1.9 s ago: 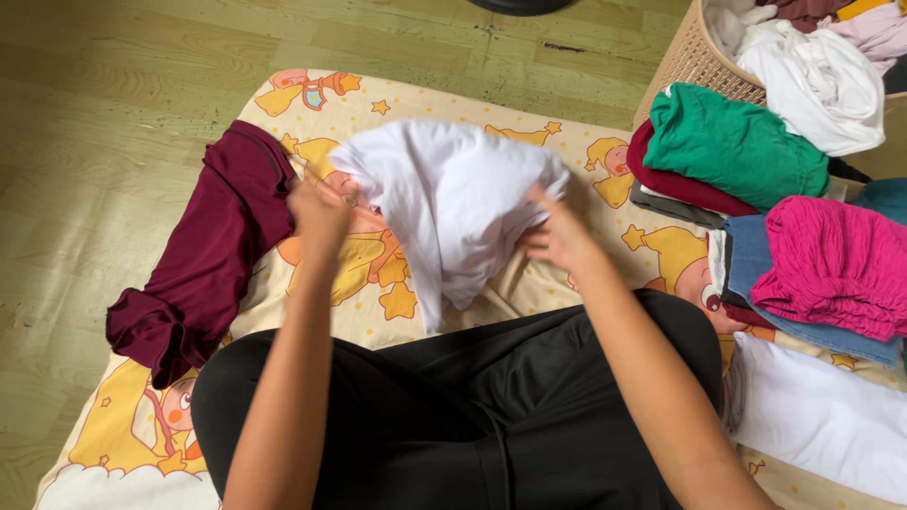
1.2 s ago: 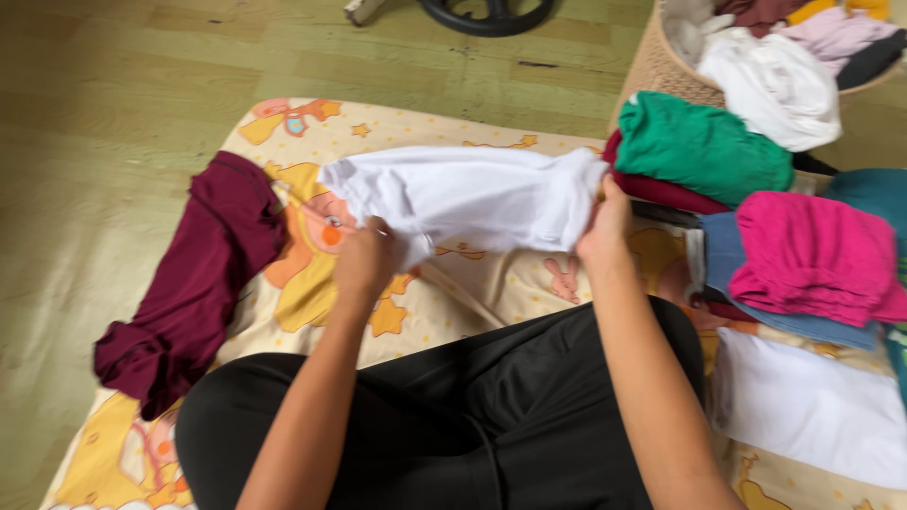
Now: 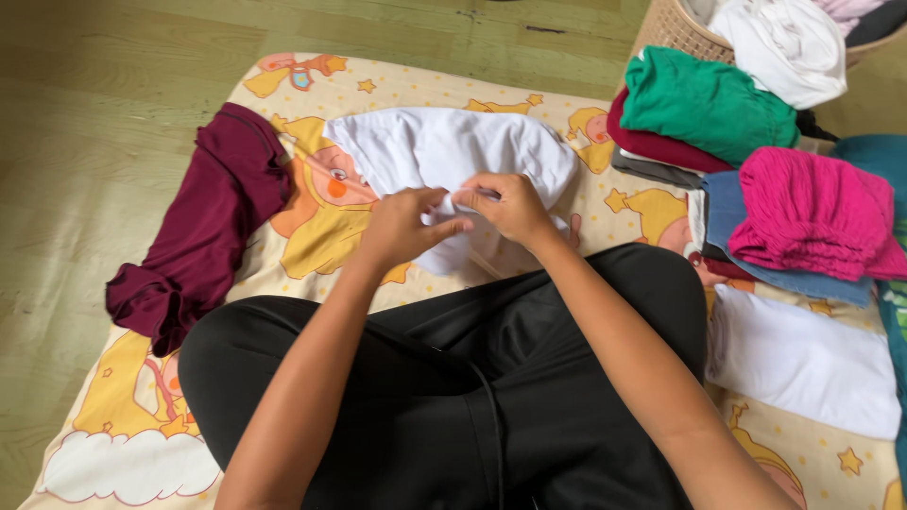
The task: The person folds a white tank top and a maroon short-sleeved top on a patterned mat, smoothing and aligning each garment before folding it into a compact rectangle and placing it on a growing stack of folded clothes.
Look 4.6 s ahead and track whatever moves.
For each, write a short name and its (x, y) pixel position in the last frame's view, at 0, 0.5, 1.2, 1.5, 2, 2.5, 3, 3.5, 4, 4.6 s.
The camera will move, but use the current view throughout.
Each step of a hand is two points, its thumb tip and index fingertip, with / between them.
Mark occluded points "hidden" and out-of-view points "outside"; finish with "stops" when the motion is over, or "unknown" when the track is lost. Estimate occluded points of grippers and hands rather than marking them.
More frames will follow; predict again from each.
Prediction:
white tank top: (453, 159) (452, 164) (409, 211) (413, 194) (549, 262) (538, 240) (469, 212) (488, 220) (541, 318) (403, 228)
left hand: (466, 226)/(444, 204) (440, 234)/(449, 232) (280, 142)/(290, 150) (467, 220)/(482, 228) (582, 416)/(603, 428) (498, 422)/(539, 389) (271, 173)/(264, 151) (477, 216)/(475, 191) (623, 469)/(665, 447) (233, 160)/(251, 150)
right hand: (460, 198)/(461, 194) (460, 229)/(461, 222) (490, 297)/(497, 290) (457, 256)/(450, 241) (526, 189)/(512, 179) (520, 199)/(506, 185) (577, 159)/(560, 143) (509, 178)/(495, 163) (464, 240)/(458, 221) (480, 251)/(466, 234)

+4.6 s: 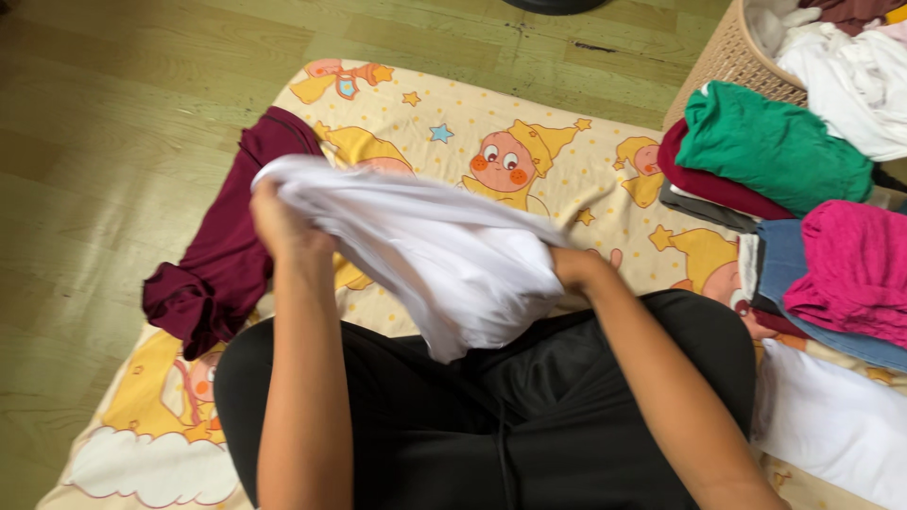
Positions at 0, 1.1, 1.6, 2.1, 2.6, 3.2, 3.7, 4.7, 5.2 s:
white tank top: (439, 248) (436, 211) (420, 208) (479, 201) (426, 222) (483, 213) (488, 195) (481, 226) (494, 230)
left hand: (276, 172)/(295, 163) (514, 244)/(514, 222) (465, 189)/(464, 184) (426, 188)/(426, 192) (452, 216)/(513, 206) (379, 174)/(391, 176) (350, 171)/(378, 136) (362, 162)/(362, 152) (379, 176)/(375, 122)
right hand: (515, 276)/(501, 256) (506, 262)/(492, 207) (517, 232)/(532, 236) (650, 192)/(588, 134) (516, 243)/(503, 186) (661, 139)/(641, 174) (659, 141)/(606, 131) (685, 142)/(668, 151) (672, 139)/(671, 115)

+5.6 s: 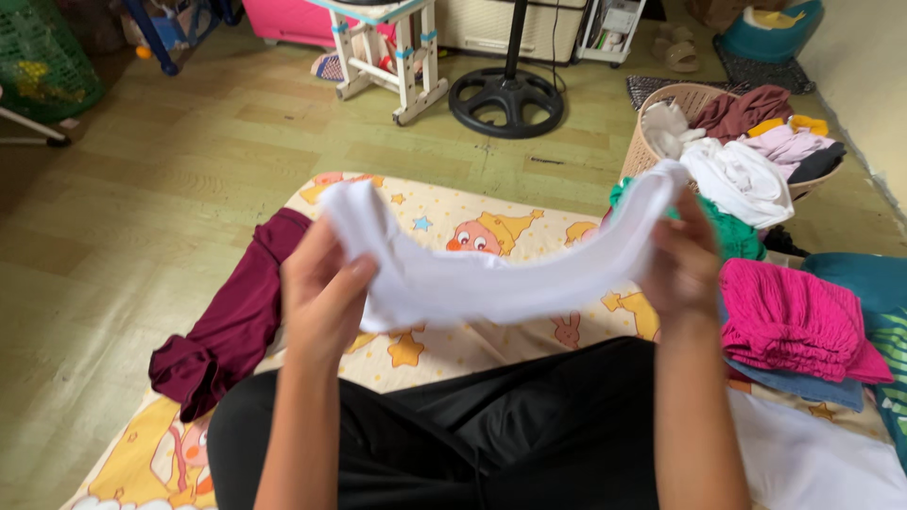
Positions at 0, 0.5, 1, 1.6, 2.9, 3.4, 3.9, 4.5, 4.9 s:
white tank top: (489, 290) (461, 322) (441, 303) (430, 300) (434, 275) (443, 261) (438, 243) (450, 247) (449, 266)
left hand: (375, 260)/(361, 189) (372, 163)/(375, 131) (375, 157)/(384, 153) (383, 224)/(363, 216) (336, 283)/(338, 300) (322, 253)/(326, 243) (374, 279)/(346, 244) (405, 264)/(386, 233) (269, 244)/(260, 234)
right hand: (658, 231)/(667, 178) (575, 179)/(577, 148) (535, 178)/(534, 173) (507, 239)/(507, 237) (468, 382)/(455, 356) (514, 289)/(511, 280) (459, 292)/(468, 266) (517, 228)/(504, 226) (617, 248)/(616, 230)

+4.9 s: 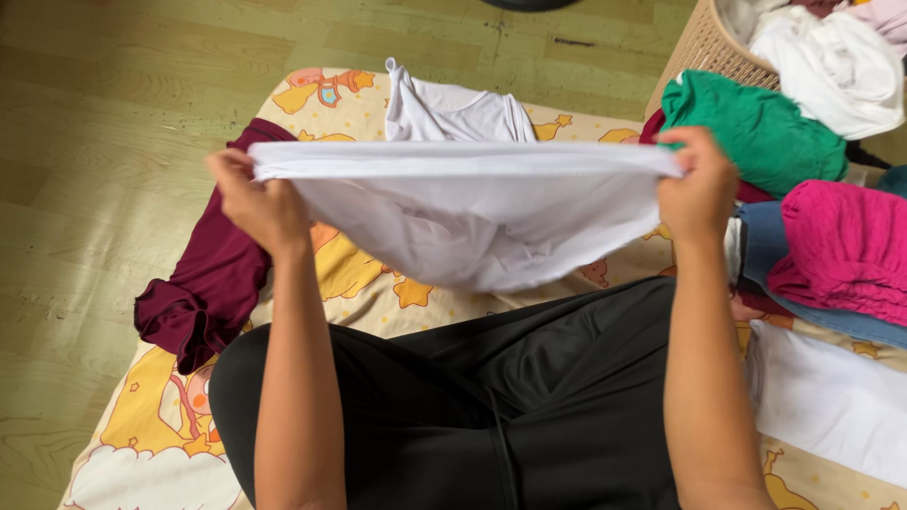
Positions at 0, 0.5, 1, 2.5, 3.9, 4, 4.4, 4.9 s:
white tank top: (468, 191) (477, 193) (473, 261) (512, 302) (520, 330) (528, 321) (522, 308) (517, 302)
left hand: (262, 173)/(249, 162) (236, 201)/(231, 166) (287, 341)/(298, 301) (326, 370)/(318, 365) (384, 325)/(391, 317) (399, 327)/(407, 320) (421, 375)/(407, 367) (398, 349)/(376, 334)
right hand: (663, 163)/(665, 142) (723, 183)/(715, 159) (684, 300)/(677, 283) (694, 271)/(690, 261) (400, 230)/(374, 215) (408, 229)/(401, 219) (468, 215)/(461, 217) (383, 210)/(385, 213)

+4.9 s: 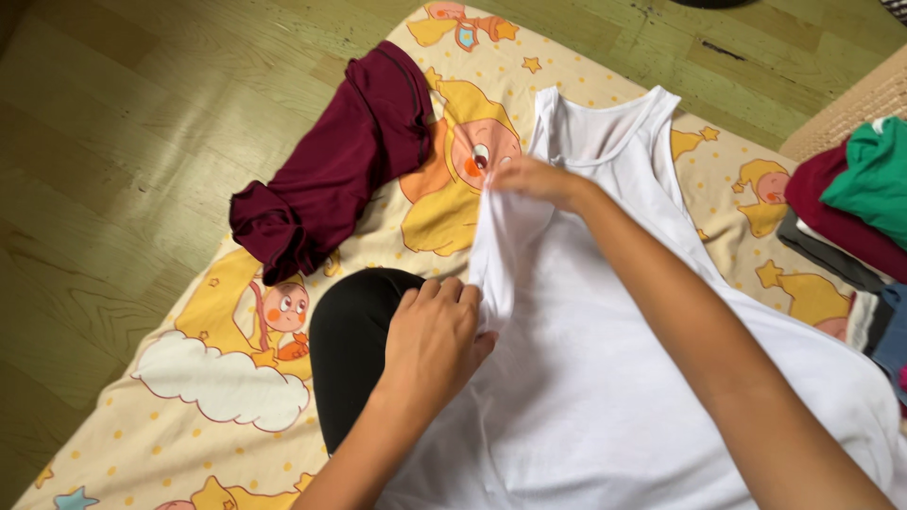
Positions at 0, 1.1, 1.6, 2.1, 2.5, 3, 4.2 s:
white tank top: (616, 326) (561, 305) (561, 280) (553, 258) (547, 265) (545, 265) (586, 265)
left hand: (487, 338)/(467, 315) (458, 237)/(432, 214) (505, 201)/(491, 171) (488, 181)/(466, 174) (450, 187)/(404, 184) (592, 205)/(599, 157) (635, 179)/(631, 181)
right hand: (489, 186)/(488, 190) (530, 123)/(529, 121) (515, 110)/(522, 118) (539, 61)/(535, 69) (640, 97)/(660, 116) (635, 120)/(647, 126) (800, 368)/(832, 335)

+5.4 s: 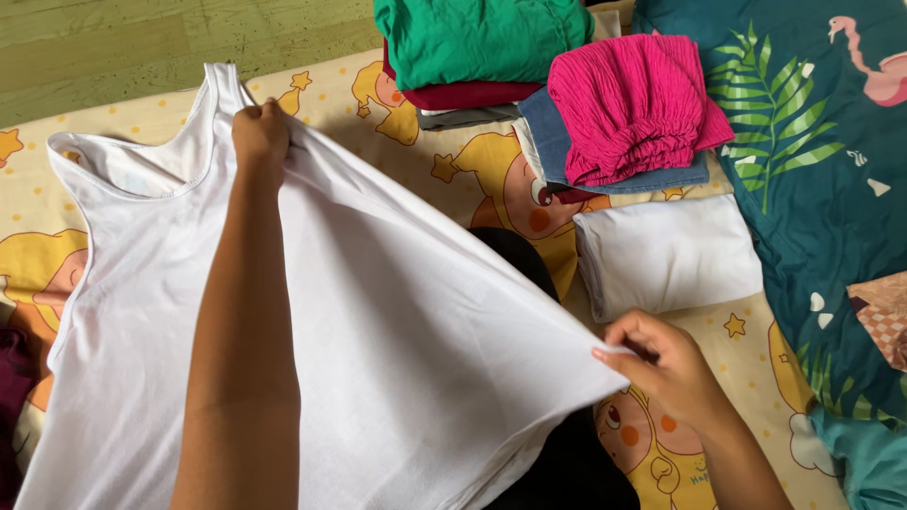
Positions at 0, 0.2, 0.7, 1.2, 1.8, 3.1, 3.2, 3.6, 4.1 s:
white tank top: (319, 333) (308, 321) (313, 333) (326, 319) (327, 327) (354, 435) (354, 435) (354, 435) (338, 387)
left hand: (269, 104)/(282, 123) (251, 62)/(249, 54) (379, 180)/(360, 178) (360, 84)/(346, 123) (388, 145)/(358, 129) outside outside/(162, 468) (178, 326)/(151, 332) (161, 256)/(135, 246)
right hand: (602, 356)/(607, 350) (618, 376)/(606, 362) (592, 353)/(589, 339) (616, 359)/(608, 340) (589, 342)/(572, 315) (450, 453)/(425, 418) (367, 404)/(356, 376) (273, 270)/(274, 252) (276, 213)/(272, 195)

